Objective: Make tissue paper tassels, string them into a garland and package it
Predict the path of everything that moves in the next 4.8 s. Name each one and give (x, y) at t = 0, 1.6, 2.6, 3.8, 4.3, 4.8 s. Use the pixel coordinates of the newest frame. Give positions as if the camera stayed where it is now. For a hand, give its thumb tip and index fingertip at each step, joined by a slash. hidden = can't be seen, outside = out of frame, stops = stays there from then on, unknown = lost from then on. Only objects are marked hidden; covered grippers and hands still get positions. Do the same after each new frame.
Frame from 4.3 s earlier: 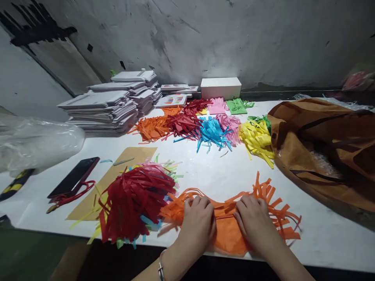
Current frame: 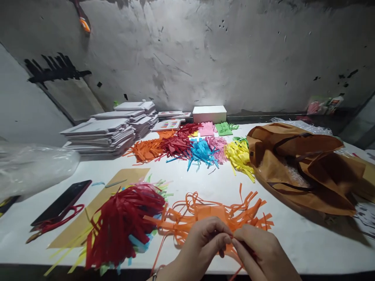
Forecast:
orange fringed tissue sheet (tassel): (231, 239) hidden (126, 192) stops
orange fringed tissue sheet (tassel): (208, 215) (196, 231) (213, 226) (199, 229) (199, 229) (194, 227)
right hand: (237, 240)/(238, 257) (210, 252)/(204, 234) (247, 261)/(236, 242) (210, 219)/(211, 218) (211, 235)/(204, 230) (201, 237)/(191, 230)

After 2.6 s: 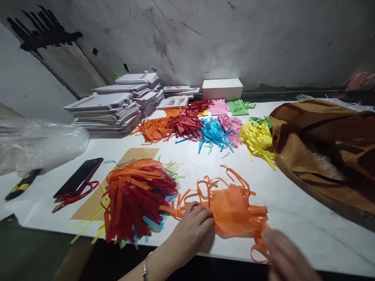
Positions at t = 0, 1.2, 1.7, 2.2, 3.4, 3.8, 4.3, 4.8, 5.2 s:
orange fringed tissue sheet (tassel): (229, 212) (213, 213) (213, 213) (208, 211) (210, 218) (209, 222) (213, 225) stops
left hand: (211, 223)/(217, 227) (199, 206)/(199, 214) (200, 205)/(198, 210) (198, 202)/(197, 205) (200, 211)/(197, 218) (204, 222)/(206, 228) (197, 224)/(197, 231) (205, 227)/(208, 231) (208, 224)/(210, 228)
right hand: (273, 257)/(261, 238) (225, 205)/(226, 203) (227, 221)/(219, 216) (217, 223)/(206, 215) (222, 216)/(216, 212) (214, 224)/(212, 231) (230, 217)/(229, 223) (217, 223)/(217, 233) (218, 223)/(218, 231)

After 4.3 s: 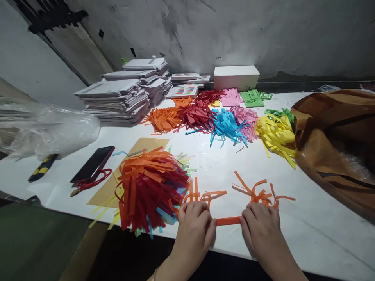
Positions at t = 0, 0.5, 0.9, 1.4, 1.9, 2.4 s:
orange fringed tissue sheet (tassel): (228, 221) (226, 221) (227, 221) (234, 220) (233, 219) (260, 260)
left hand: (211, 218)/(212, 225) (220, 222)/(223, 227) (222, 220)/(225, 224) (218, 216)/(221, 224) (223, 218)/(228, 224) (256, 264)/(256, 265)
right hand: (246, 215)/(244, 220) (233, 220)/(232, 230) (234, 220)/(232, 227) (251, 216)/(248, 223) (245, 222)/(237, 223) outside/(264, 266)

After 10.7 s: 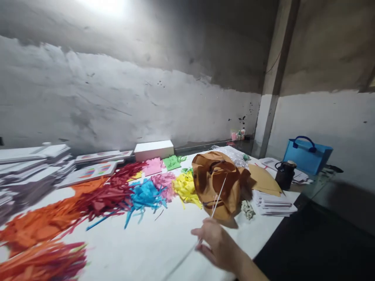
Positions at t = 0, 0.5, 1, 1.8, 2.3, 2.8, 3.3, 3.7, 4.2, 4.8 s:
white string: (213, 212) outside (106, 274) (153, 224) (158, 255) (163, 240) (170, 246) (159, 269) outside (150, 280)
thin reddish threading needle: (159, 215) (159, 215) (159, 215) (159, 215) (159, 215) (159, 215) (159, 215) (159, 215) (147, 236) outside
right hand: (202, 241)/(199, 230) outside (197, 254)/(195, 266) unknown

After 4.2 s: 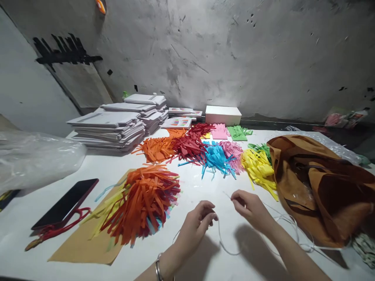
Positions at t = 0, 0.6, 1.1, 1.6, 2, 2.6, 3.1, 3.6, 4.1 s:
white string: (237, 252) (259, 266) outside (268, 278) (269, 280) outside outside (274, 279) (281, 268)
thin reddish threading needle: (229, 197) outside outside outside outside outside outside outside outside
left hand: (214, 213)/(215, 211) outside outside outside outside outside outside outside outside
right hand: (233, 199)/(233, 204) outside outside outside outside outside outside outside outside

